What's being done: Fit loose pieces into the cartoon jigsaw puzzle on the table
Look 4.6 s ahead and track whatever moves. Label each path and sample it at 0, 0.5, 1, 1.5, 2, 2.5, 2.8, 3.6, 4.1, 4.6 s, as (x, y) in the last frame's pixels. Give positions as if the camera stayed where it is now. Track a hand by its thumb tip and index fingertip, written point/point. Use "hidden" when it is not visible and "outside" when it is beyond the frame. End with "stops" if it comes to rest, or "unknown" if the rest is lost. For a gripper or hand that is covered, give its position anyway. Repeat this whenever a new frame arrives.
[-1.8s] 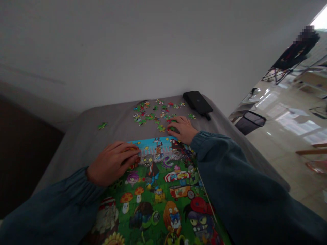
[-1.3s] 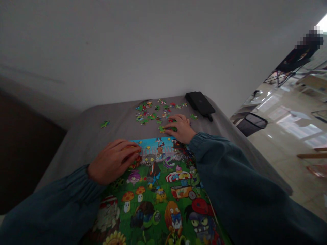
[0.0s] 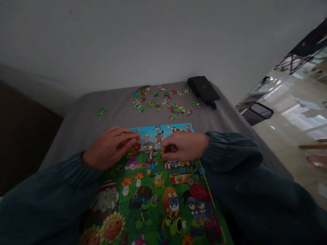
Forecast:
green and yellow jigsaw piece: (159, 156) (150, 161) (169, 181) (168, 185) (171, 177) (170, 177) (169, 176) (156, 186) (157, 184) (158, 182)
left hand: (137, 144)/(141, 139) (153, 164)/(149, 170) (151, 163)/(153, 164) (152, 163)/(153, 163) (151, 163)/(153, 163) (151, 163)/(153, 163) (151, 163)/(152, 164) (150, 161)/(152, 163) (148, 161)/(152, 163) (151, 185)/(156, 179)
right hand: (162, 159)/(166, 160) (152, 164)/(154, 163) (173, 185)/(171, 181) (174, 189)/(172, 184) (173, 180)/(172, 177) (172, 178)/(171, 175) (172, 176)/(170, 175) (159, 185)/(153, 190) (154, 202)/(145, 190) (162, 142)/(160, 142)

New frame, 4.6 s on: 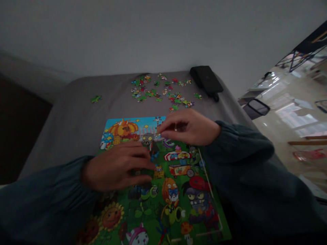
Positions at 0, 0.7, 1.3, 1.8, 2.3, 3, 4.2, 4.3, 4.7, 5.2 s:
left hand: (150, 177)/(155, 171) (150, 185)/(153, 182) (150, 188)/(153, 183) (149, 189)/(152, 183) (151, 194)/(154, 183) (151, 191)/(153, 181) (148, 182)/(154, 179) (147, 182)/(154, 179) (147, 183)/(154, 178) (148, 180)/(156, 176)
right hand: (162, 134)/(160, 133) (201, 90)/(210, 80) (197, 82)/(215, 71) (203, 79)/(216, 70) (208, 88)/(208, 86) (209, 87)/(212, 80) (214, 80)/(209, 82) (216, 78)/(213, 76) (226, 77)/(214, 82) (225, 78)/(214, 83)

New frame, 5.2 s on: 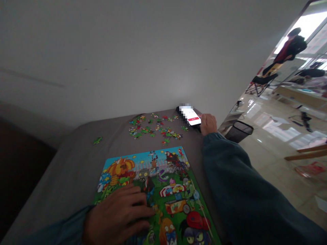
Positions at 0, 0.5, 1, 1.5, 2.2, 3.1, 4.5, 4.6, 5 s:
left hand: (148, 222)/(155, 216) (147, 211)/(149, 208) (152, 216)/(135, 204) (155, 231)/(139, 202) (155, 233)/(141, 203) (154, 224)/(143, 202) (151, 224)/(144, 202) (151, 225)/(144, 202) (150, 227)/(144, 205)
right hand: (204, 115)/(198, 118) (178, 138)/(174, 136) (159, 229)/(164, 215) (154, 244)/(163, 219) (157, 237)/(162, 215) (158, 239)/(161, 213) (155, 226)/(159, 206) (155, 231)/(159, 207) (153, 238)/(158, 208)

